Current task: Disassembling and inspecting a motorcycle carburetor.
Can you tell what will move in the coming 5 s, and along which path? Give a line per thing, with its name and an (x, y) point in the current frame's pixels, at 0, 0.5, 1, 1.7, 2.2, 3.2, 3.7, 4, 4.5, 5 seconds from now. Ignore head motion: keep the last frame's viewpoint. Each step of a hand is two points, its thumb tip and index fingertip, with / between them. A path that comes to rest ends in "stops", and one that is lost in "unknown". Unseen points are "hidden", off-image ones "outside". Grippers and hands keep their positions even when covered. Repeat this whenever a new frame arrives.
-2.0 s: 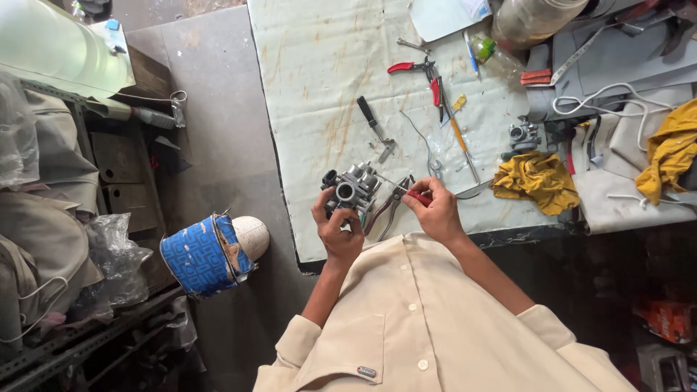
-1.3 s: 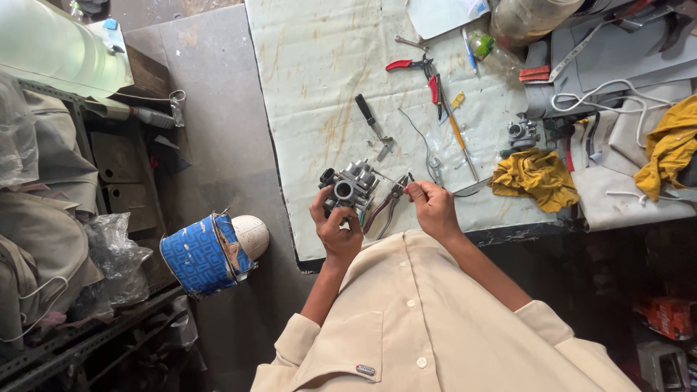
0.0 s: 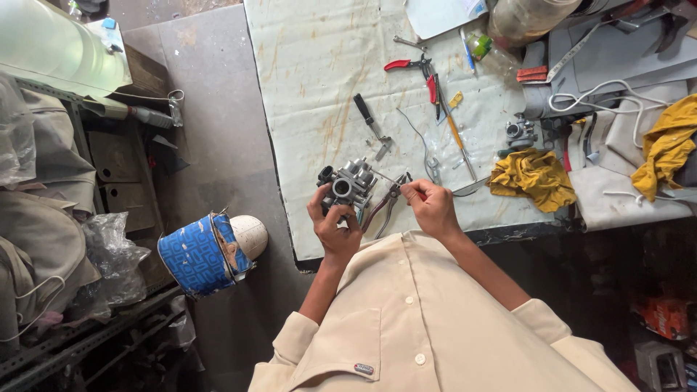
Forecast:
grey metal carburetor: (348, 184) (348, 183) (350, 184) (348, 205) (361, 214) (369, 187) stops
red-handled screwdriver: (401, 187) (400, 188) (400, 190) (414, 181) (400, 163) (395, 150) (396, 149) (396, 148) (390, 157) (383, 160)
small flat metal bracket: (382, 149) (382, 149) (382, 149) (382, 149) (382, 149) (382, 149) (382, 149) (382, 149) (369, 161) (365, 167)
left hand: (346, 214)/(351, 212) (347, 213)/(351, 211) (348, 214)/(352, 212) (345, 215)/(332, 207) (352, 216)/(337, 206) (357, 175)/(359, 162) (355, 146)/(353, 144) (356, 145)/(356, 141) (353, 165)/(355, 159) (353, 175)/(355, 168)
right hand: (403, 187)/(406, 193) (400, 189)/(405, 191) (399, 188)/(406, 192) (415, 183)/(414, 183) (389, 169)/(390, 166) (386, 149)/(387, 146) (387, 146)/(389, 143) (387, 147)/(390, 145) (380, 156)/(382, 152) (375, 160)/(376, 156)

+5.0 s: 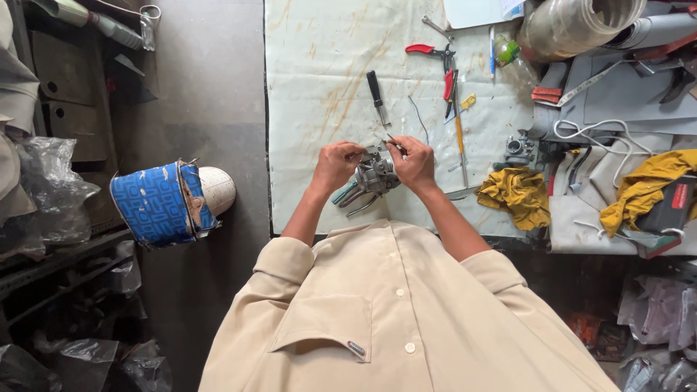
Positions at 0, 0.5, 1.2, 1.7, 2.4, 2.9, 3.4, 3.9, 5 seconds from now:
red-handled screwdriver: (397, 146) (392, 144) (392, 145) (388, 144) (392, 142) (376, 141) (370, 144) hidden hidden
right hand: (389, 144)/(391, 140) (383, 144)/(383, 139) (382, 143)/(384, 138) (381, 145)/(383, 139) (399, 147)/(390, 142) (384, 143)/(373, 137) (385, 147)/(372, 145) (371, 140)/(369, 138) (373, 146)/(367, 140)

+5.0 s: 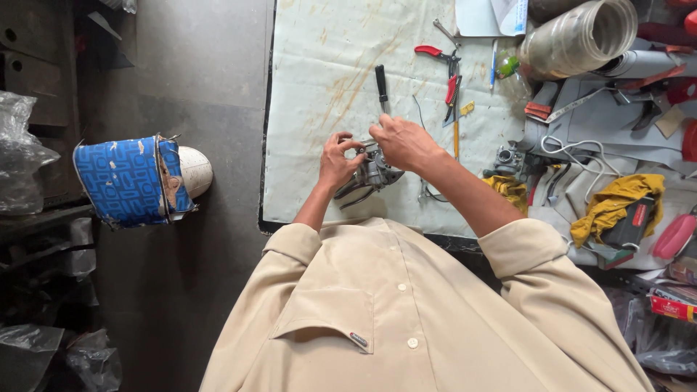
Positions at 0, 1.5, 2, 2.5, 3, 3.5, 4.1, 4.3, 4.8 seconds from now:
grey metal carburetor: (377, 169) (390, 196) (432, 238) (439, 247) (438, 242) (423, 225) (423, 218) stops
red-handled screwdriver: hidden (454, 187) (499, 231) (506, 248) (495, 250) (484, 242) (494, 246) (481, 238) (487, 236)
small flat metal bracket: (369, 145) (400, 171) (443, 209) (450, 218) (453, 218) (440, 201) (442, 198) stops
left hand: (364, 155)/(362, 147) (392, 220)/(373, 166) (436, 258)/(412, 209) (443, 269)/(418, 220) (439, 263)/(424, 215) (424, 250)/(409, 197) (417, 247)/(410, 188) stops
right hand: (385, 142)/(380, 136) (461, 191)/(462, 184) (503, 234)/(508, 225) (510, 250)/(514, 243) (507, 255)/(502, 251) (495, 252)/(491, 248) (495, 257)/(500, 237) (481, 244)/(485, 230) (492, 245)/(494, 235)

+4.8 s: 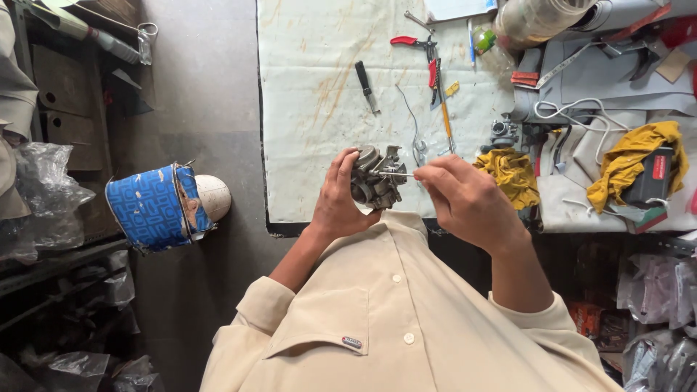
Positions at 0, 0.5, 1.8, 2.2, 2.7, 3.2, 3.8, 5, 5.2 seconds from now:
grey metal carburetor: (376, 179) (373, 179) (375, 183) (390, 191) (406, 198) (404, 193) (416, 170) (414, 180) (412, 180)
red-handled screwdriver: (414, 175) (397, 174) (456, 113) (396, 157) (390, 160) (348, 140) (395, 162) (383, 169) (387, 171)
left hand: (380, 208)/(355, 151) (377, 208)/(350, 151) (383, 214)/(358, 153) (389, 228)/(372, 158) (369, 182)/(357, 153) (349, 138)/(357, 134) (395, 162)/(382, 161) (401, 162)/(378, 177) (399, 165)/(379, 182)
right hand: (422, 184)/(418, 172) (416, 188)/(403, 171) (459, 135)/(452, 136) (431, 183)/(394, 165) (431, 210)/(395, 168) (423, 204)/(393, 163) (420, 175)/(416, 146) (414, 190)/(414, 155) (410, 190)/(416, 152)

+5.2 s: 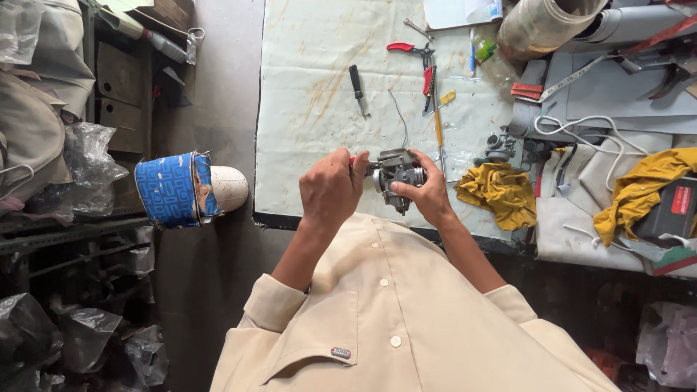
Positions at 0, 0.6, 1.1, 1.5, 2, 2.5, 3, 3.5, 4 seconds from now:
grey metal carburetor: (397, 177) (395, 176) (390, 173) (383, 170) (378, 169) (385, 169) (381, 168) stops
red-handled screwdriver: (355, 160) (351, 169) (340, 165) (331, 155) (328, 150) (334, 140) (329, 135) stops
left hand: (367, 154)/(348, 170) (343, 168)/(336, 146) (329, 171)/(327, 161) (323, 157)/(318, 141) (323, 152)/(319, 132) (322, 145)/(324, 130) (327, 145)/(314, 124) (322, 147)/(311, 133) (320, 144)/(313, 128)
right hand: (393, 187)/(406, 151) (388, 187)/(407, 147) (380, 186)/(404, 145) (373, 182)/(401, 142) (367, 180)/(399, 143) (372, 181)/(407, 145) (368, 181)/(403, 145) stops

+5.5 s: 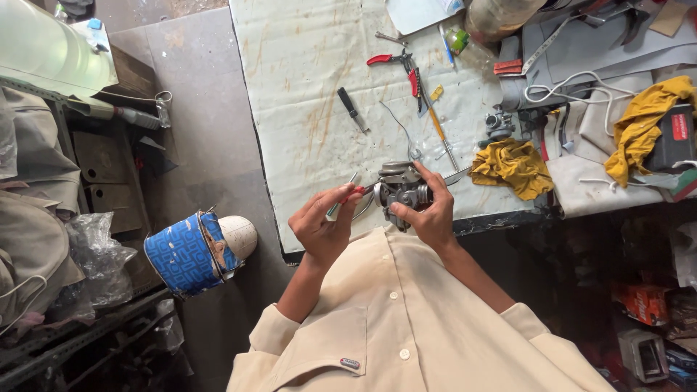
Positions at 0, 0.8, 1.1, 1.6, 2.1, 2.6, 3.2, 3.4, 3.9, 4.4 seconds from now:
red-handled screwdriver: (358, 192) (352, 185) (350, 184) (356, 190) (357, 187) (371, 191) (370, 187) (369, 185) (377, 191) (381, 196)
left hand: (357, 195)/(348, 185) (346, 183)/(333, 181) (345, 182)/(333, 180) (363, 189)/(338, 189) (359, 188)/(341, 181) (375, 196)/(368, 188) (368, 192)/(356, 184) (363, 190)/(355, 177) (388, 197)/(367, 186) (378, 201)/(364, 189)
right hand: (393, 206)/(415, 164) (384, 205)/(408, 164) (385, 206)/(408, 164) (386, 205)/(409, 164) (385, 206)/(409, 165) (384, 211)/(403, 170) stops

